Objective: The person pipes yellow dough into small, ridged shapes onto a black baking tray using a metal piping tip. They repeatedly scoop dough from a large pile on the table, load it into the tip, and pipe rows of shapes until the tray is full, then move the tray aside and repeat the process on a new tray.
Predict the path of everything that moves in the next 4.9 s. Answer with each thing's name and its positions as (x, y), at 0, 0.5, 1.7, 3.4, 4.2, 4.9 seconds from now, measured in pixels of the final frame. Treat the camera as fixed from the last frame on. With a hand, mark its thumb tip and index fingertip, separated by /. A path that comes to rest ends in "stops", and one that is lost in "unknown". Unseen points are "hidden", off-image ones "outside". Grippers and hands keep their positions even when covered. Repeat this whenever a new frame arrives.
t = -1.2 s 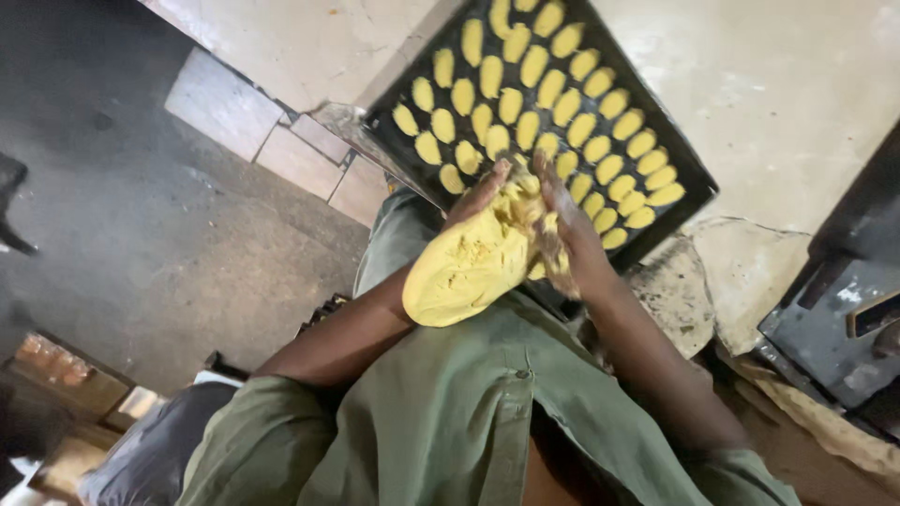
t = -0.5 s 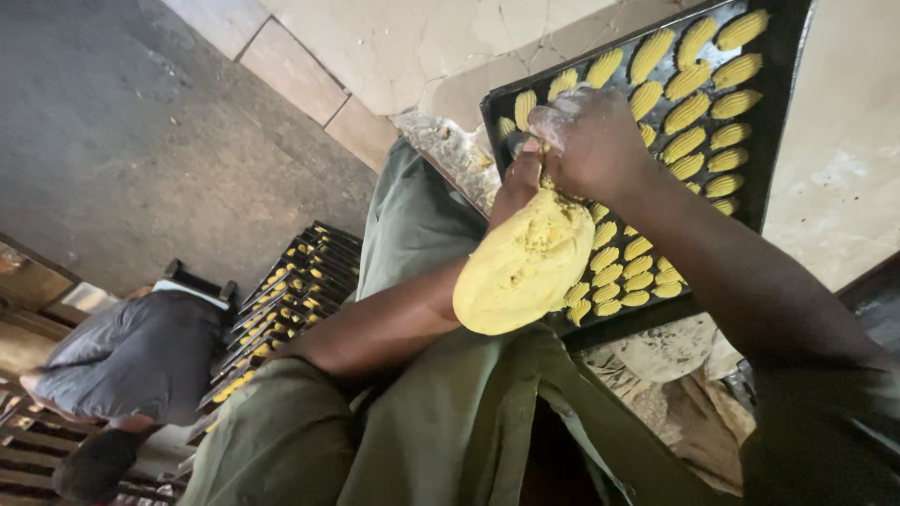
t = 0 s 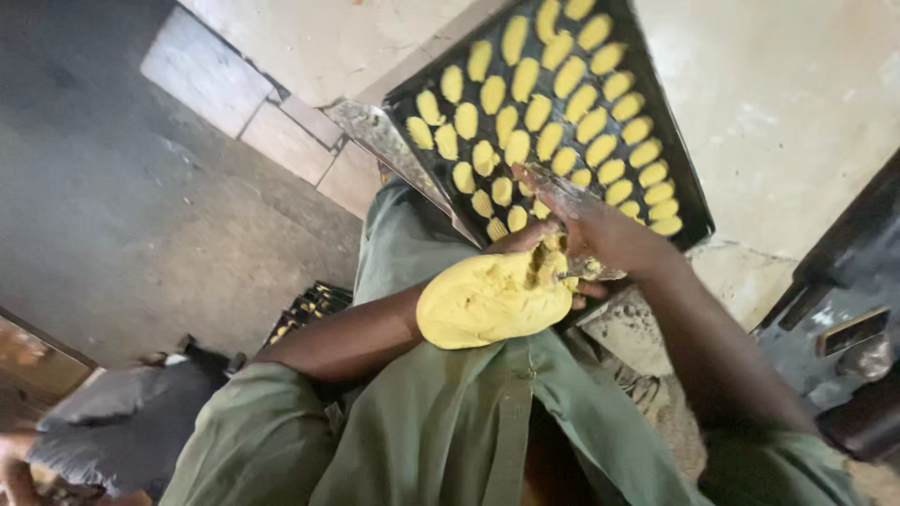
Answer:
black baking tray: (548, 148) (548, 148) (584, 183) outside hidden hidden
oval lump of yellow dough: (495, 295) (486, 324) (424, 232) (460, 372) (338, 321) (10, 122)
small metal piping tip: hidden (543, 278) (514, 206) (418, 397) (421, 288) outside
left hand: (550, 236)/(571, 249) (542, 265)/(555, 275) (495, 205)/(506, 235) (486, 387)/(456, 393) (421, 287)/(436, 335) outside/(83, 14)
right hand: (569, 243)/(531, 165) (553, 300)/(564, 248) (528, 255)/(564, 234) outside (507, 387)/(523, 380) unknown

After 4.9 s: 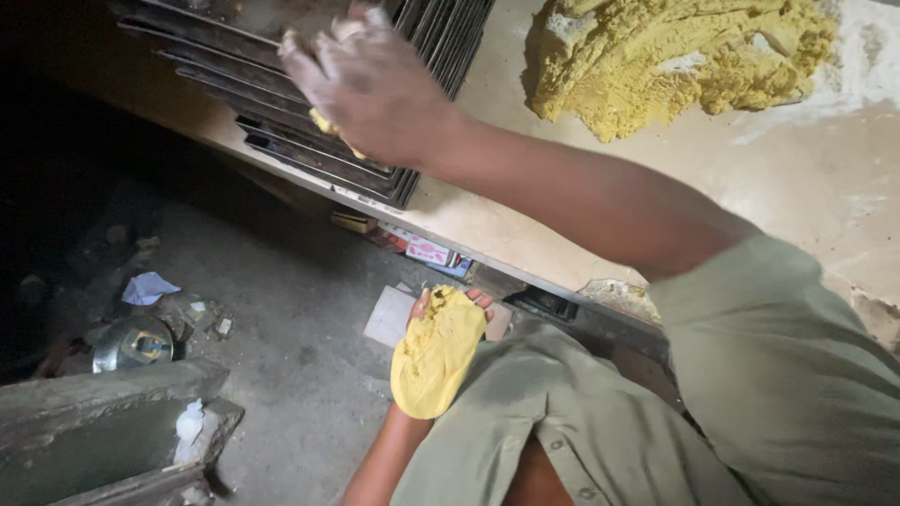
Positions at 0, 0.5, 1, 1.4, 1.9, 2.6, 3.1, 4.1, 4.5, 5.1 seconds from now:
black baking tray: (274, 14) outside (749, 219) (835, 304) (732, 321) (780, 302) stops
oval lump of yellow dough: (437, 354) (421, 332) (490, 298) (615, 345) (643, 359) (670, 298) (683, 309) (745, 304) (748, 326) (786, 336)
small metal piping tip: (439, 294) (431, 283) (513, 255) (634, 295) (647, 306) (689, 252) hidden hidden hidden (812, 301)
left hand: (420, 295)/(468, 290) (416, 282)/(461, 280) (501, 246)/(536, 255) (625, 293)/(647, 304) (647, 311)/(670, 325) (689, 258)/(705, 264) (714, 264)/(722, 268) (754, 275)/(774, 284) (777, 325)/(779, 320) (809, 299)/(836, 313)
right hand: (309, 95)/(272, 21) (493, 31)/outside (895, 247)/outside (688, 359)/(684, 328) (847, 385)/(864, 366) (691, 269)/(688, 263) (714, 276)/(718, 269) (749, 302)/(753, 303) (766, 313)/(775, 311) (793, 337)/(795, 330)

